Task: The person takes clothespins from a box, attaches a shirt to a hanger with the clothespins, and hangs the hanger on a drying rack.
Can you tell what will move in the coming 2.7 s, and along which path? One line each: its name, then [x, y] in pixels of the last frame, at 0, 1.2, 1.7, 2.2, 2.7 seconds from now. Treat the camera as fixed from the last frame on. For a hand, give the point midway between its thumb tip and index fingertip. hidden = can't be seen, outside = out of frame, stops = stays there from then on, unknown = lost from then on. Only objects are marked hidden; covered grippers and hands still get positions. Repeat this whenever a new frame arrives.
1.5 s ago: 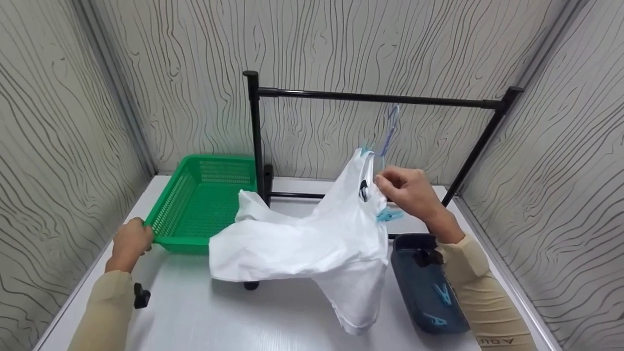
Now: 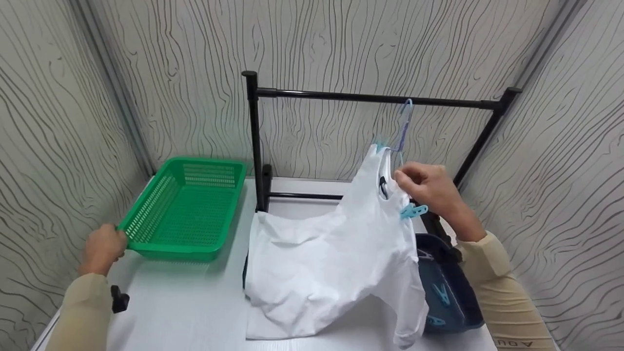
white shirt pinned to a blue hanger: [343, 252] [357, 239] [349, 237] [343, 234] [339, 234]
left hand: [126, 243] [124, 242] [130, 241] [136, 237] [141, 236]
right hand: [404, 187] [413, 169] [395, 162] [383, 154] [376, 153]

